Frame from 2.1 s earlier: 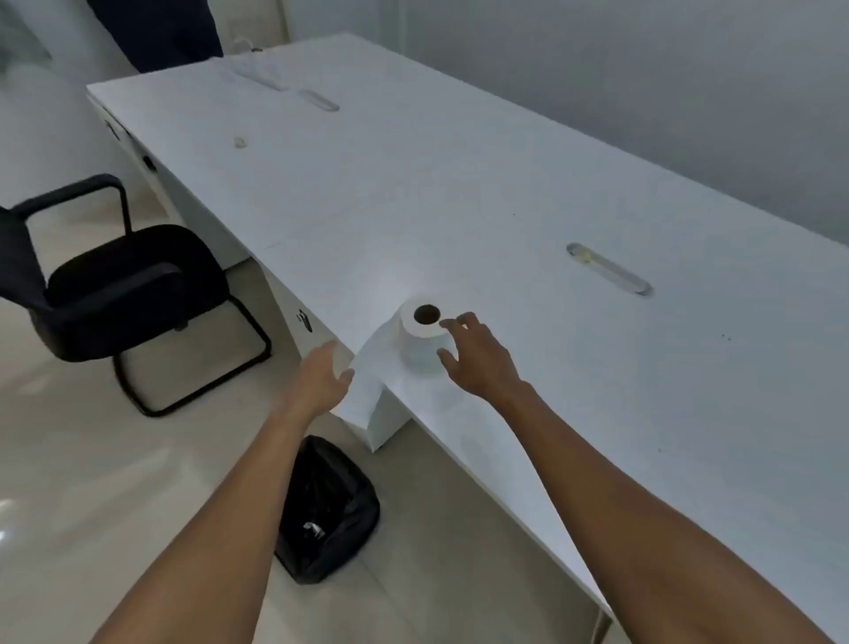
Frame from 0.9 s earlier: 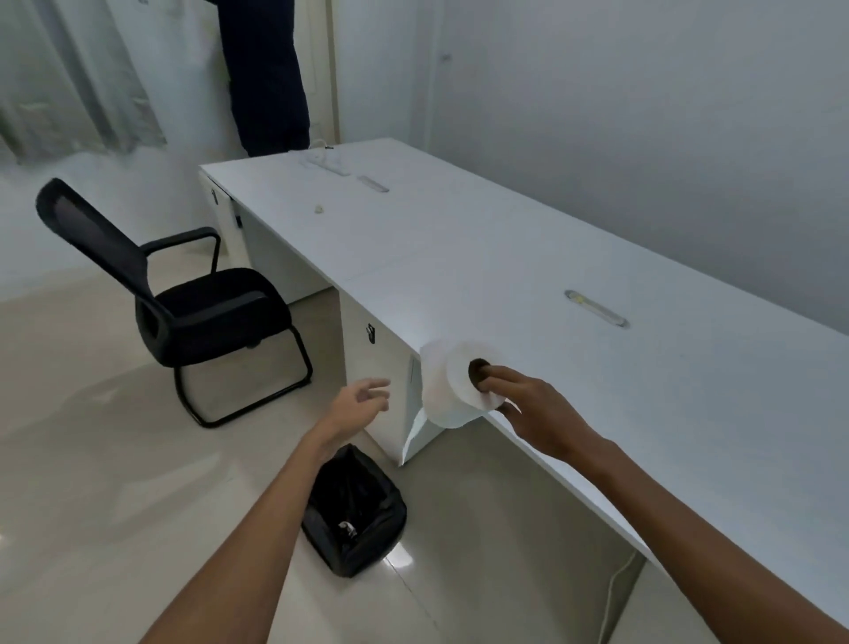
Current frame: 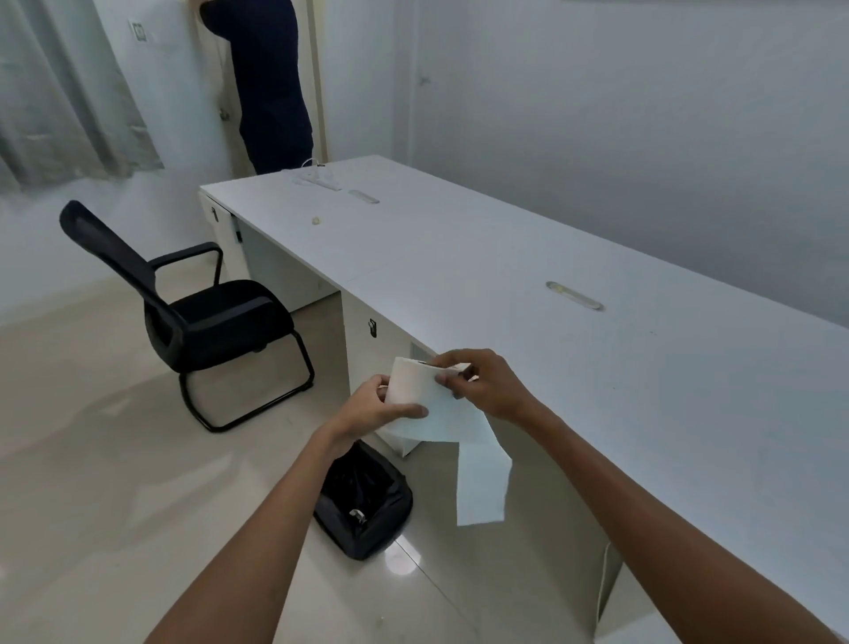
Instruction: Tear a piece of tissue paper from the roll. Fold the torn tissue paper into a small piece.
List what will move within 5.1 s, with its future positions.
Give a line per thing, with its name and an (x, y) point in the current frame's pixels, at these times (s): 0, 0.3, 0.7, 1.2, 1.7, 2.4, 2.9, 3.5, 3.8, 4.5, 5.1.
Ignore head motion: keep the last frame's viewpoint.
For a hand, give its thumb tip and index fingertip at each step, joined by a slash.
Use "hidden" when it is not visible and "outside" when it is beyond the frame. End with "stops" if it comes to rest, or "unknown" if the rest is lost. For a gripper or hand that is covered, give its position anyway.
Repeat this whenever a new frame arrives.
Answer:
white tissue paper roll: (424, 400) (401, 377) (381, 376) (356, 386) (341, 397) (310, 381) (381, 353) (458, 321) (454, 322) (451, 329) (451, 329)
piece of white tissue paper: hidden hidden hidden hidden hidden (400, 459) (460, 441) (527, 399) (526, 402) (514, 372) (441, 441)
left hand: (426, 414)/(407, 387) (406, 387)/(406, 378) (371, 357)/(384, 367) (345, 379)/(362, 372) (340, 395)/(352, 390) (297, 372)/(316, 365) (380, 338)/(386, 344) (476, 326)/(442, 314) (472, 331)/(436, 317) (512, 404)/(513, 394) (428, 423)/(431, 418)
right hand: (438, 374)/(432, 367) (443, 356)/(439, 383) (427, 368)/(415, 368) (414, 362)/(418, 382) (394, 384)/(392, 395) (416, 369)/(412, 388) (487, 348)/(477, 360) (559, 332)/(551, 339) (553, 337)/(546, 341) (525, 326)/(509, 325) (473, 386)/(479, 377)

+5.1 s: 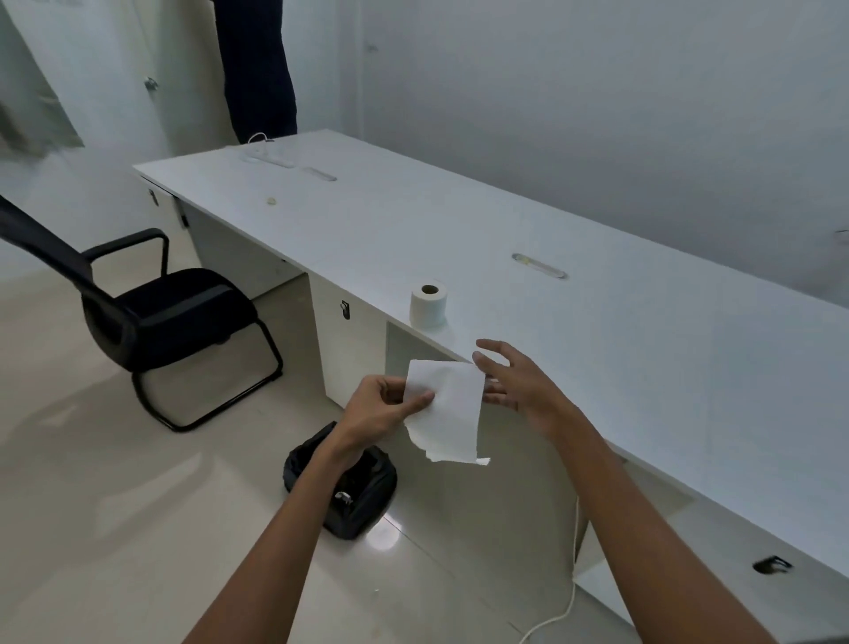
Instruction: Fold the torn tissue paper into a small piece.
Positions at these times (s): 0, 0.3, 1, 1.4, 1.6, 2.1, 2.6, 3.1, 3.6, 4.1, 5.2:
piece of white tissue paper: (446, 410) (425, 438) (424, 446) (412, 424) (427, 427) (455, 454) (456, 507) (402, 576) (392, 602) (386, 593) (360, 594)
left hand: (432, 393)/(432, 390) (424, 390)/(423, 386) (422, 396)/(424, 379) (416, 398)/(389, 362) (422, 419)/(408, 371) (436, 471)/(440, 457) (452, 482)/(453, 475) (391, 556)/(388, 512) (388, 577)/(397, 571) (380, 577)/(387, 572) (349, 587)/(361, 588)
right hand: (472, 355)/(474, 346) (459, 404)/(453, 381) (459, 390)/(452, 385) (452, 366)/(451, 374) (451, 360)/(449, 371) (477, 383)/(472, 378) (506, 461)/(474, 473) (425, 545)/(427, 562) (418, 544)/(413, 563) (399, 563)/(399, 570) (378, 597)/(364, 586)

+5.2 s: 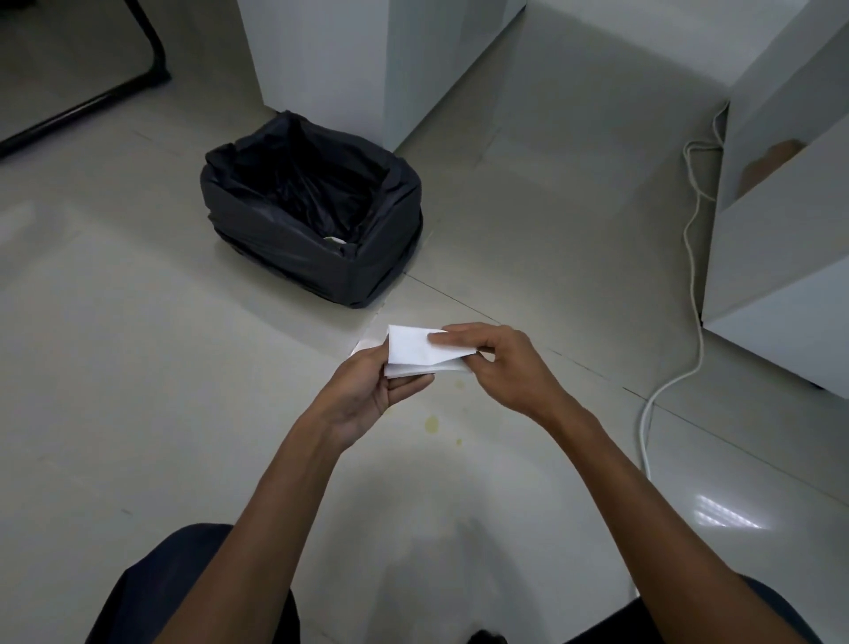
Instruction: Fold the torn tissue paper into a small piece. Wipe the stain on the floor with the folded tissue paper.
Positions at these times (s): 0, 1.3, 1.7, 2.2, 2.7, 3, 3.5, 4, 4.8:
piece of white tissue paper: (427, 351) (415, 368) (448, 363) (417, 349) (414, 370) (411, 385) (409, 355) (392, 394) (390, 424)
left hand: (400, 339)/(425, 341) (400, 359)/(397, 352) (363, 362)/(363, 350) (341, 423)/(326, 390) (340, 423)/(327, 390) (342, 412)/(330, 379) stops
right hand: (466, 351)/(433, 334) (430, 366)/(427, 370) (457, 358)/(450, 357) (438, 356)/(426, 344) (438, 398)/(410, 369) (436, 412)/(408, 384) (430, 379)/(408, 353) (422, 431)/(389, 399) (419, 445)/(387, 420)

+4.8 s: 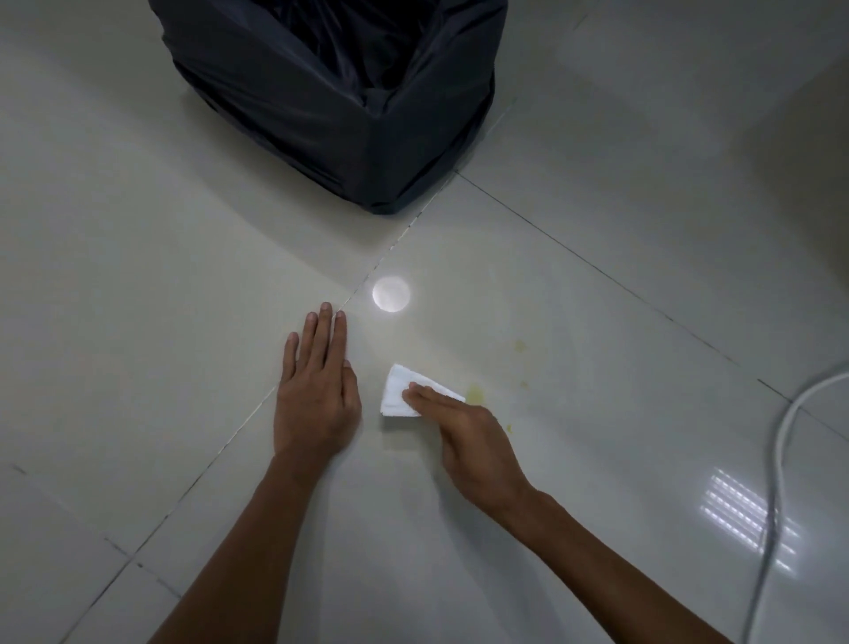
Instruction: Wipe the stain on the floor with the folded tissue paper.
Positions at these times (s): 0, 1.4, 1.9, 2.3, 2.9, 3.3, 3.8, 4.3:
piece of white tissue paper: (413, 393) (512, 439) (526, 359) (483, 381) (474, 397) (470, 400) (465, 404) (474, 413)
left hand: (338, 366)/(333, 314) (355, 388)/(348, 339) stops
right hand: (452, 430)/(409, 387) (531, 502)/(504, 440) (550, 416)/(535, 360) (504, 454)/(476, 385) (453, 442)/(464, 388) (506, 432)/(479, 378) (493, 423)/(466, 392) (484, 440)/(469, 396)

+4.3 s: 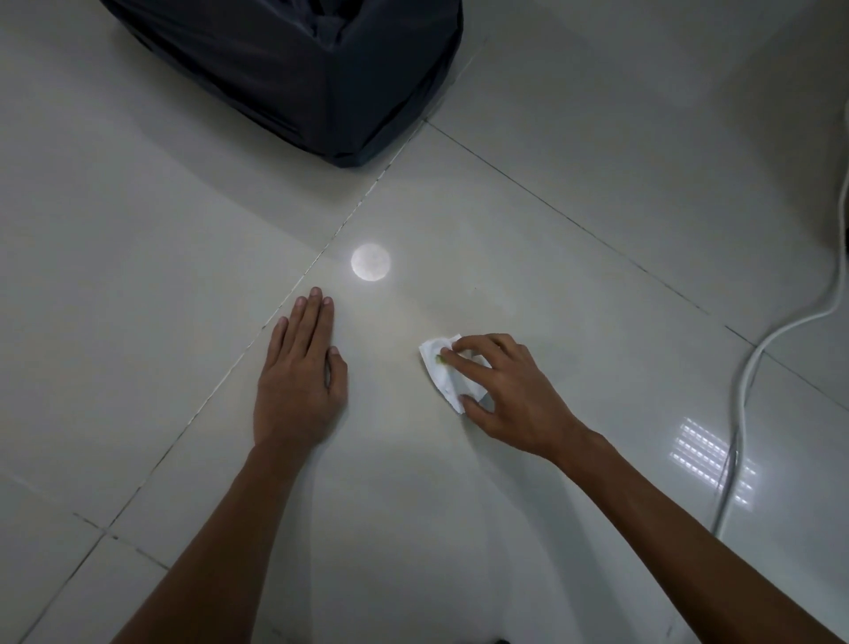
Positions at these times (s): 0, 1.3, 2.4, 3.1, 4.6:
piece of white tissue paper: (451, 370) (451, 341) (441, 344) (480, 377) (441, 301)
left hand: (326, 350)/(319, 299) (329, 354)/(319, 300) (330, 352)/(319, 299) (326, 354)/(319, 300) (309, 359)/(310, 302)
right hand: (463, 396)/(446, 355) (445, 340)/(451, 322) (441, 357)/(442, 354) (479, 390)/(476, 389) (446, 317)/(439, 310)

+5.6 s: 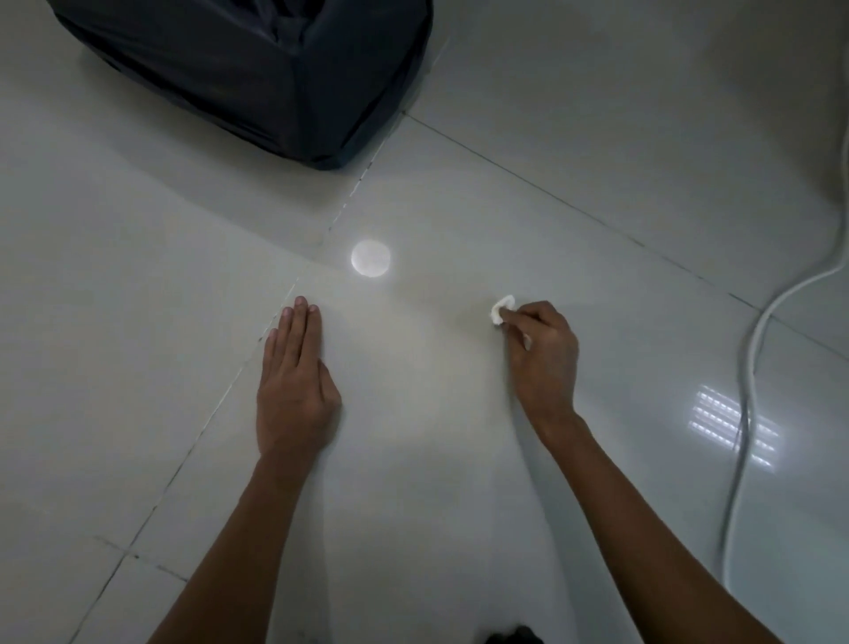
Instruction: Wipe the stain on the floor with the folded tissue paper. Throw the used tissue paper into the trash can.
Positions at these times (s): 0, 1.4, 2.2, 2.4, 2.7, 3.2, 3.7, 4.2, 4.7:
piece of white tissue paper: (504, 312) (431, 353) (435, 308) (408, 203) (368, 47) outside outside (225, 35) (237, 46)
trash can with black liner: (260, 61) (260, 61) (260, 61) (260, 61) (260, 61) (260, 61) outside outside outside
left hand: (309, 365)/(305, 309) (299, 361)/(286, 306) (298, 356)/(280, 309) (259, 317)/(221, 275) (251, 305)/(219, 269) (212, 14)/(208, 62) (236, 39)/(146, 60) (205, 30)/(153, 66) (193, 33)/(143, 59)
right hand: (511, 328)/(503, 315) (437, 361)/(427, 360) (446, 324)/(432, 314) (415, 220)/(406, 206) (378, 59)/(371, 42) outside outside outside (340, 26)/(372, 6)

